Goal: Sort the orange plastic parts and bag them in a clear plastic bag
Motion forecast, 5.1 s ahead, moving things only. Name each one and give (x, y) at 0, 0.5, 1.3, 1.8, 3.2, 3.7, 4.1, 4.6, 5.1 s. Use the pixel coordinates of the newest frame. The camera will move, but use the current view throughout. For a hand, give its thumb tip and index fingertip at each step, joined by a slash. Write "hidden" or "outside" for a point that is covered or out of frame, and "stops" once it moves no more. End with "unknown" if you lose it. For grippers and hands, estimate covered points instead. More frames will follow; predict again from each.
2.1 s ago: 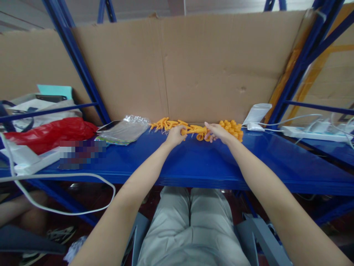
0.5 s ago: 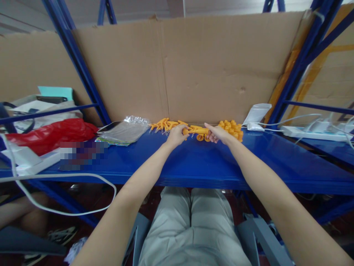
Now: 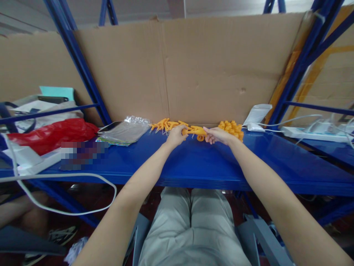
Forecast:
orange T-handle corkscrew: hidden hidden hidden hidden (182, 117) (179, 134) (180, 136) stops
left hand: (185, 134)/(187, 129) (186, 135)/(188, 130) (192, 118)/(197, 119) (202, 127)/(209, 126) (183, 121)/(179, 123) (184, 138)/(179, 138) (185, 141)/(180, 139) (186, 141)/(183, 144) (183, 139)/(183, 142)
right hand: (200, 127)/(204, 137) (207, 120)/(204, 130) (215, 122)/(214, 130) unknown

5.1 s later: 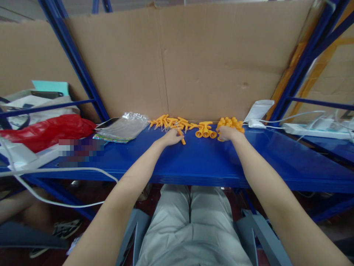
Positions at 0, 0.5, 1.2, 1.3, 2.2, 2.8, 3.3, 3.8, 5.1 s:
orange bell-shaped sleeve: (220, 138) (217, 139) (217, 126) (216, 124) (212, 128) (210, 136) (209, 136) (212, 122) (204, 128)
right hand: (215, 134)/(216, 127) (216, 141)/(214, 138) (219, 130)/(216, 125) (219, 128)/(217, 121) (210, 129)/(210, 127) (209, 133)/(211, 134) (206, 135)/(206, 130) (209, 125)/(207, 117) (206, 130)/(202, 125)

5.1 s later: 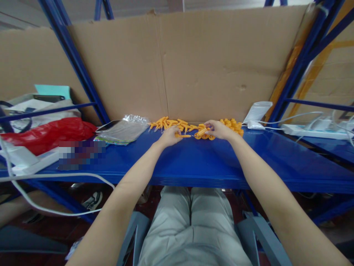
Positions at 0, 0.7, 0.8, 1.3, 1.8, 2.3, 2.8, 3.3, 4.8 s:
orange T-handle corkscrew: (184, 136) (183, 132) (183, 131) (184, 131) (183, 129) (183, 129) (183, 129) stops
left hand: (181, 137)/(180, 136) (184, 134)/(181, 132) (183, 134)/(181, 130) (182, 133)/(182, 128) (182, 131)/(182, 127) (183, 131)/(183, 127) (182, 131)/(182, 127) (182, 133)/(183, 128) (183, 134)/(183, 130)
right hand: (206, 132)/(201, 126) (198, 131)/(198, 125) (199, 130)/(198, 125) (198, 128)/(200, 127) (199, 129)/(200, 125) (199, 121)/(200, 130) (198, 123)/(203, 130) (198, 131)/(201, 130) (197, 131)/(202, 133)

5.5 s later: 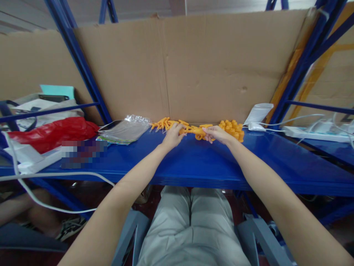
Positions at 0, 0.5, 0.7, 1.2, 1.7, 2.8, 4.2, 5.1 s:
orange T-handle corkscrew: (186, 132) (186, 129) (186, 130) (188, 124) (202, 124) (205, 124) hidden hidden
orange bell-shaped sleeve: (199, 132) (200, 132) (200, 133) (202, 125) (208, 131) (207, 132) hidden hidden
left hand: (183, 133)/(185, 129) (183, 133)/(185, 128) (183, 133)/(185, 128) (183, 132)/(186, 123) (182, 134)/(187, 129) (184, 136)/(188, 133) (197, 140)/(199, 137) (196, 139)/(198, 136)
right hand: (198, 127)/(204, 137) (200, 125)/(202, 136) (199, 124)/(202, 137) (201, 124)/(204, 122) (207, 133)/(202, 128) (207, 135)/(202, 132) (207, 137)/(204, 135) (208, 138)/(203, 132)

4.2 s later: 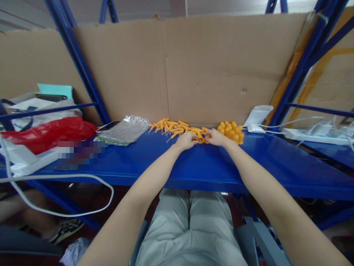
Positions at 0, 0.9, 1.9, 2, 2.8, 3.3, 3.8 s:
left hand: (196, 142)/(198, 138) (196, 140)/(197, 138) (192, 139)/(184, 136) (192, 139)/(185, 136) (187, 137)/(191, 139) (189, 134)/(191, 133) (190, 130)/(190, 129)

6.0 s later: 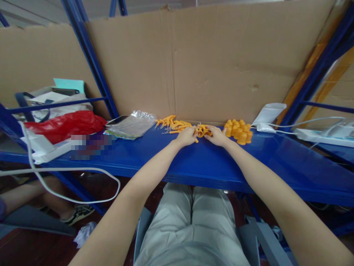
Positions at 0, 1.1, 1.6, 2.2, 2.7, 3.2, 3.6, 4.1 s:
orange T-handle corkscrew: hidden (194, 122) (194, 125) (194, 127) stops
orange bell-shaped sleeve: hidden hidden hidden (226, 128) (222, 126) (217, 130) (216, 129) (206, 128)
left hand: (195, 134)/(196, 132) (190, 124)/(192, 120) (191, 127)/(189, 122) (191, 129)/(191, 124) stops
right hand: (204, 134)/(202, 125) (205, 120)/(206, 124) (224, 114)/(220, 116) (225, 132)/(224, 128) (220, 130)/(219, 124) (220, 132)/(212, 129) (219, 131)/(209, 128) (206, 132)/(202, 124)

